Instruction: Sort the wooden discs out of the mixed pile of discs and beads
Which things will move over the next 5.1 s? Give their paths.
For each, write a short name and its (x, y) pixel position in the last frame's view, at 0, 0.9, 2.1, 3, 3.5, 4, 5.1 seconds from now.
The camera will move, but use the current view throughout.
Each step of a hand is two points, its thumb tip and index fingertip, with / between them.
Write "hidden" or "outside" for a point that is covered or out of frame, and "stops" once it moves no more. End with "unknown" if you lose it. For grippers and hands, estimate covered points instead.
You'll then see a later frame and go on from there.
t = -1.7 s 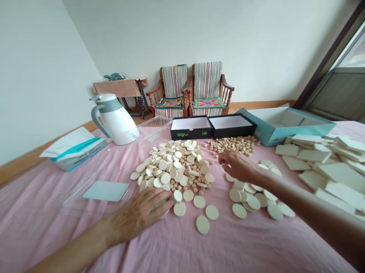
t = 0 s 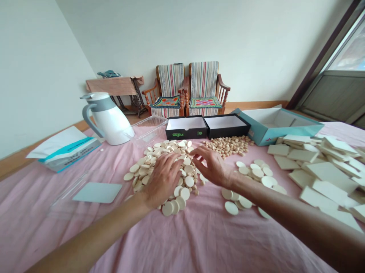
heap of small wooden beads: (229, 146) (229, 146) (229, 146) (241, 140) (239, 145) (239, 144) (236, 139)
left hand: (181, 171)/(186, 163) (205, 200)/(208, 191) (175, 160)/(177, 161) (220, 158)/(213, 140) (236, 160)/(228, 139) (237, 158)/(233, 147) (231, 155)/(233, 153)
right hand: (195, 160)/(190, 158) (214, 167)/(208, 165) (190, 148)/(184, 147) (217, 145)/(216, 145) (244, 131)/(243, 132) (248, 160)/(249, 149) (251, 158)/(248, 152)

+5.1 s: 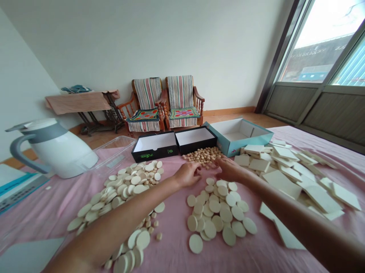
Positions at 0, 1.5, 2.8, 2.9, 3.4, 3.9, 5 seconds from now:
left hand: (198, 176)/(201, 174) (158, 181)/(161, 177) (132, 218)/(140, 210) (131, 219)/(139, 210) (132, 226)/(140, 223) (128, 231)/(135, 229) (117, 222)/(126, 216)
right hand: (219, 176)/(216, 169) (207, 173)/(203, 174) (208, 195)/(203, 187) (209, 195)/(207, 190) (180, 207)/(176, 199) (168, 200)/(166, 194) (204, 208)/(202, 202)

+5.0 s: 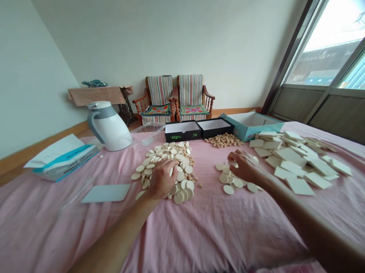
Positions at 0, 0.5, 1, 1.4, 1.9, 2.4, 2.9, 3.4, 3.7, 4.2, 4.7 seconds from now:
round wooden disc: hidden (188, 170) (212, 161) hidden hidden hidden hidden hidden hidden hidden hidden
small wooden bead: hidden hidden hidden hidden hidden (194, 158) (205, 143) hidden hidden hidden hidden
small wooden bead: hidden hidden hidden hidden hidden hidden hidden (189, 156) (202, 147) hidden hidden
small wooden bead: hidden hidden hidden hidden hidden hidden hidden hidden hidden (189, 159) (200, 145)
right hand: (232, 166)/(229, 163) (188, 174)/(186, 168) (214, 164)/(211, 162) (205, 163)/(200, 160) (204, 152)/(200, 152) (197, 158)/(195, 157) (208, 146)/(203, 144) (195, 158)/(191, 158) (206, 150)/(201, 150) (195, 161)/(189, 160) (205, 149)/(199, 148)

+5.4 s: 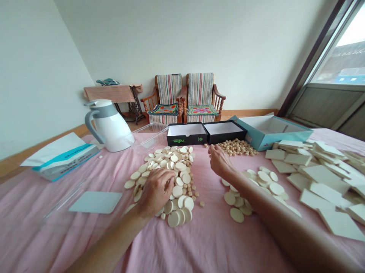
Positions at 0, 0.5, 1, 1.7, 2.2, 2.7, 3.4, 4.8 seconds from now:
round wooden disc: (186, 178) (186, 178) (186, 178) (191, 181) (221, 185) hidden hidden hidden
right hand: (213, 158)/(207, 154) (196, 176)/(191, 176) (213, 158)/(207, 159) (197, 183)/(192, 179) (225, 185)/(216, 182) (200, 190)/(193, 190) (199, 178)/(192, 177) (196, 184)/(193, 185)

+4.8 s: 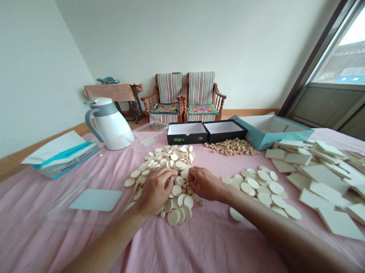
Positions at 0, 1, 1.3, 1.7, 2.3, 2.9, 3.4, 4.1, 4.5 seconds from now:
small wooden bead: hidden hidden hidden hidden hidden (192, 185) (210, 163) hidden hidden
right hand: (196, 183)/(193, 183) (194, 177)/(191, 176) (205, 169)/(200, 169) (195, 180)/(189, 178) (209, 165)/(204, 167) (201, 186)/(194, 187) (215, 165)/(209, 163) (210, 157)/(202, 156) (191, 163)/(181, 157)

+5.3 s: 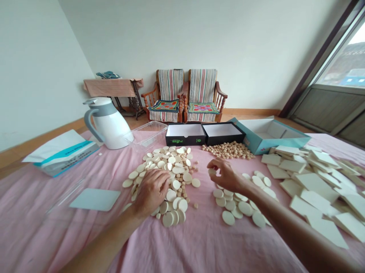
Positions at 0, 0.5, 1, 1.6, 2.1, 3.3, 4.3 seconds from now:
round wooden disc: (196, 183) (196, 183) (225, 189) hidden hidden hidden hidden
small wooden bead: hidden hidden hidden (195, 166) (208, 149) hidden hidden
left hand: (168, 179)/(172, 178) (168, 180)/(172, 178) (167, 180)/(172, 178) (167, 179)/(172, 178) (166, 179)/(171, 179) (165, 178)/(170, 176) (163, 175)/(166, 167)
right hand: (214, 174)/(209, 171) (204, 183)/(198, 176) (233, 196)/(222, 190) (201, 166)/(197, 169) (212, 150)/(208, 151) (193, 172)/(189, 171) (194, 171)/(190, 170)

